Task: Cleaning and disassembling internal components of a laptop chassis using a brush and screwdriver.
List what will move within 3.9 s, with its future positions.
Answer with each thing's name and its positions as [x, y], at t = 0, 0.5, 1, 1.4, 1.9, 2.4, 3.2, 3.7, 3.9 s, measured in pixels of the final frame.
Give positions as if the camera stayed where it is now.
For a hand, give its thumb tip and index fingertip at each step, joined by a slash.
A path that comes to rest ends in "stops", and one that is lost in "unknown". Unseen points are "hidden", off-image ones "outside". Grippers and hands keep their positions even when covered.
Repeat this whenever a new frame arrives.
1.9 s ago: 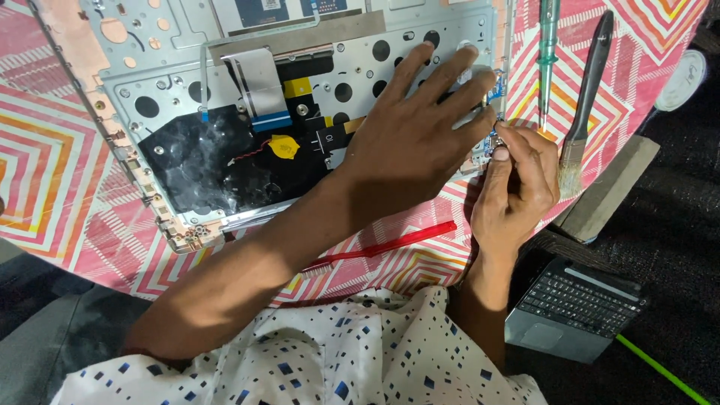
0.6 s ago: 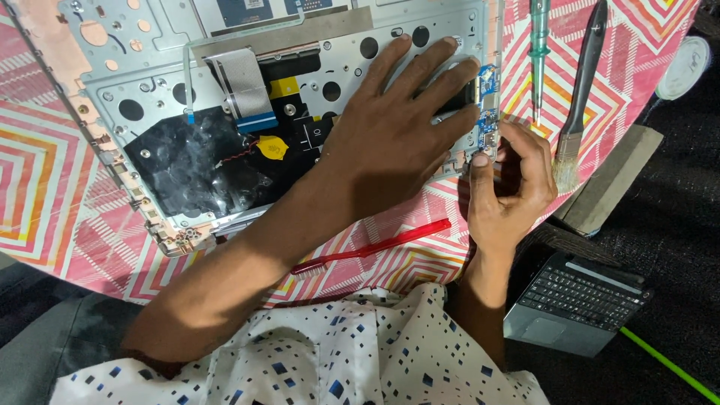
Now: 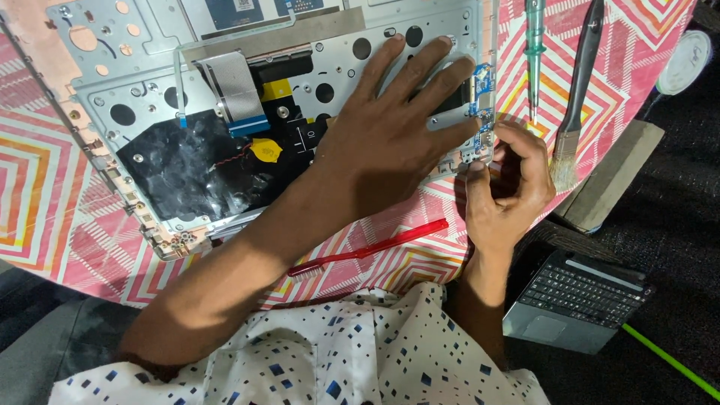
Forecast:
long screwdriver with blue handle: hidden outside outside outside [675, 270] [619, 248] [609, 253] [601, 252] [599, 249]
left hand: [453, 136]/[473, 123] [451, 149]/[512, 114] outside outside [488, 323]/[493, 268] [421, 265]/[427, 232] [421, 257]/[433, 234] [410, 252]/[426, 231] [409, 249]/[426, 233]
right hand: [481, 163]/[497, 131] [488, 166]/[504, 133] [533, 172]/[535, 171] [522, 218]/[506, 225] [592, 249]/[548, 232] [607, 243]/[574, 240] [594, 253]/[561, 241] [585, 254]/[549, 241] [583, 252]/[547, 241]

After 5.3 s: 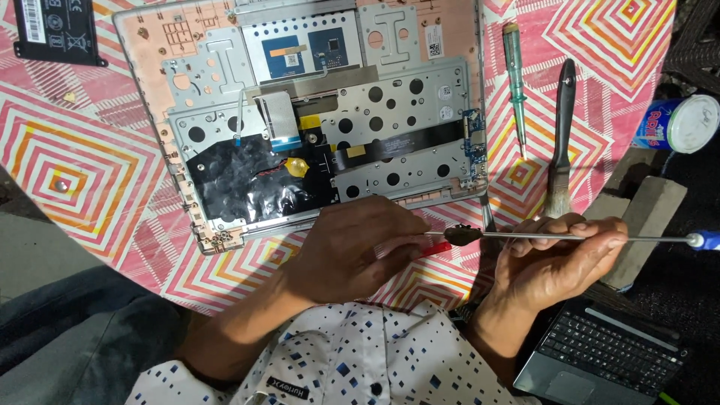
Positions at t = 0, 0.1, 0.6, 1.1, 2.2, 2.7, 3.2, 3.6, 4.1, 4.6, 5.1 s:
long screwdriver with blue handle: [596, 237] [594, 236] [585, 229] [585, 235] [605, 272] [605, 285] [603, 286] [602, 290] [630, 292] [678, 265] [674, 254]
left hand: [419, 251]/[431, 236] [415, 244]/[423, 235] [411, 234]/[421, 226] [413, 235]/[418, 234] [388, 228]/[394, 218] [406, 252]/[413, 240] [402, 245]/[411, 239] [401, 243]/[413, 237] [415, 255]/[418, 226] [409, 233]/[409, 213] [405, 228]/[411, 210]
right hand: [619, 239]/[586, 234] [612, 235]/[580, 233] [587, 229]/[569, 232] [560, 239]/[546, 238] [622, 277]/[597, 269] [652, 295]/[619, 288] [637, 298]/[607, 287] [628, 300]/[602, 283] [660, 299]/[630, 284] [669, 262]/[642, 256] [659, 242]/[639, 239]

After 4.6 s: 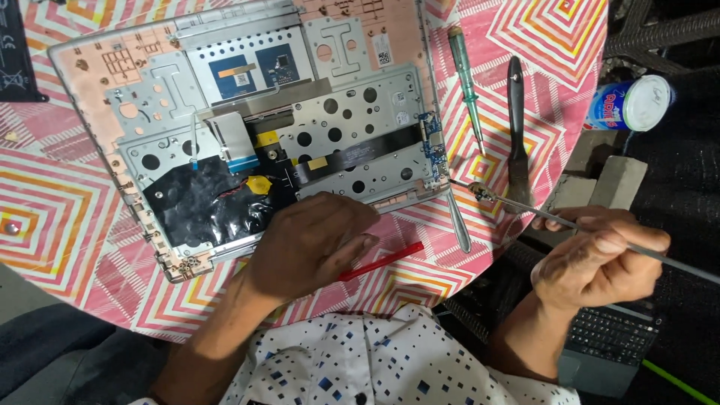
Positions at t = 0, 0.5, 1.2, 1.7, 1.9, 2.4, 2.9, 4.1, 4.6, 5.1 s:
long screwdriver with blue handle: [624, 244] [619, 234] [616, 211] [611, 219] [609, 222] [611, 216] [613, 209] hidden [634, 240] [587, 234]
left hand: [372, 240]/[371, 220] [367, 236]/[372, 217] [369, 237]/[373, 216] [368, 237]/[369, 217] [367, 238]/[369, 218] [369, 239]/[371, 218] [372, 240]/[374, 221] outside [434, 229]/[449, 203] [419, 230]/[421, 222]
right hand: [615, 242]/[594, 238] [604, 224]/[590, 222] [576, 211]/[567, 199] [559, 199]/[558, 199] [545, 208]/[561, 196] [542, 205]/[538, 194] [540, 196]/[536, 185] [615, 235]/[676, 207] [553, 226]/[542, 221] [527, 230]/[519, 227]

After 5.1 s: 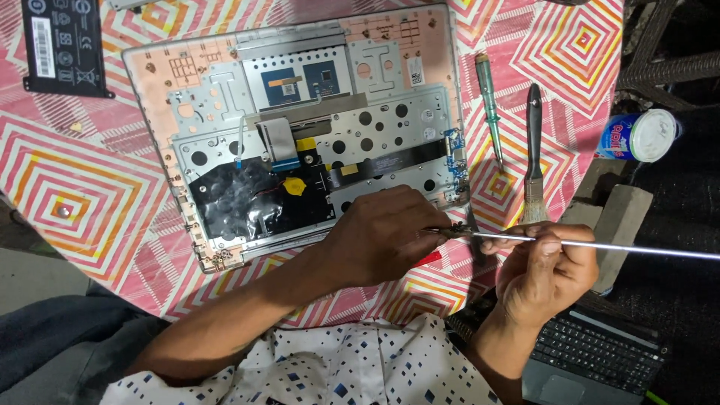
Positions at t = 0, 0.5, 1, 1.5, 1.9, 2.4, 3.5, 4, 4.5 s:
long screwdriver with blue handle: [608, 246] [610, 255] [608, 267] [607, 280] [599, 275] [593, 277] [603, 290] [605, 287] [607, 284]
left hand: [446, 236]/[450, 228] [447, 241]/[457, 227] [444, 237]/[450, 225] [438, 227]/[444, 219] [423, 208]/[428, 198] [418, 201]/[423, 189] [418, 204]/[427, 194] stops
right hand: [549, 241]/[540, 240] [541, 241]/[535, 243] [523, 243]/[507, 244] [524, 256]/[512, 251] [584, 268]/[566, 261] [566, 263]/[551, 252] [574, 279]/[565, 264] [570, 274]/[562, 259] [569, 270]/[560, 257]

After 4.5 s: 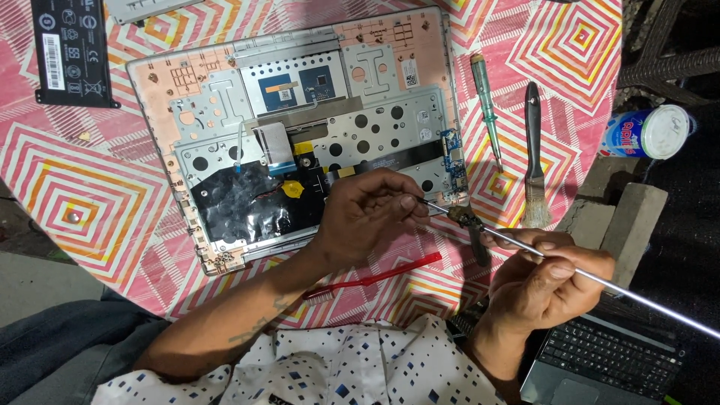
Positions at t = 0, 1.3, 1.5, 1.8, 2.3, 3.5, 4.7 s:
long screwdriver with blue handle: [602, 281] [641, 152] [638, 143] [634, 136] [631, 135] [613, 117] [618, 93]
left hand: [413, 203]/[420, 195] [424, 219]/[428, 207] [424, 221]/[427, 209] [425, 220]/[427, 209] [425, 222]/[428, 209] [450, 232]/[454, 212] [565, 139]/[605, 107]
right hand: [562, 268]/[555, 255] [578, 151]/[561, 147] [565, 141]/[549, 139] [555, 136]/[539, 134] [543, 136]/[533, 134] [517, 120]/[516, 119] [533, 141]/[530, 152]

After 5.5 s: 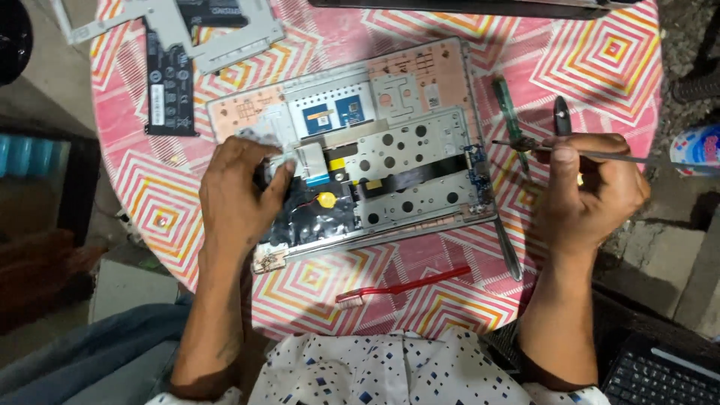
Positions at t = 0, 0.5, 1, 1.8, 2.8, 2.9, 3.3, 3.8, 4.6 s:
long screwdriver with blue handle: [641, 160] [653, 225] [604, 204] [649, 225] [588, 213] [579, 211] [582, 220] [579, 228] [575, 227]
left hand: [284, 163]/[274, 150] [273, 148]/[274, 144] [266, 142]/[274, 141] [379, 212]/[375, 207] [432, 260]/[442, 243] [430, 256]/[441, 242] [423, 255]/[436, 248] [420, 249]/[424, 236] [420, 248]/[427, 233]
right hand: [567, 149]/[558, 151] [594, 187]/[585, 182] [573, 187]/[566, 180] [539, 221]/[530, 224] [513, 237]/[489, 245] [507, 236]/[485, 245] [497, 238]/[477, 243] [482, 235]/[462, 240] [492, 229]/[468, 234]

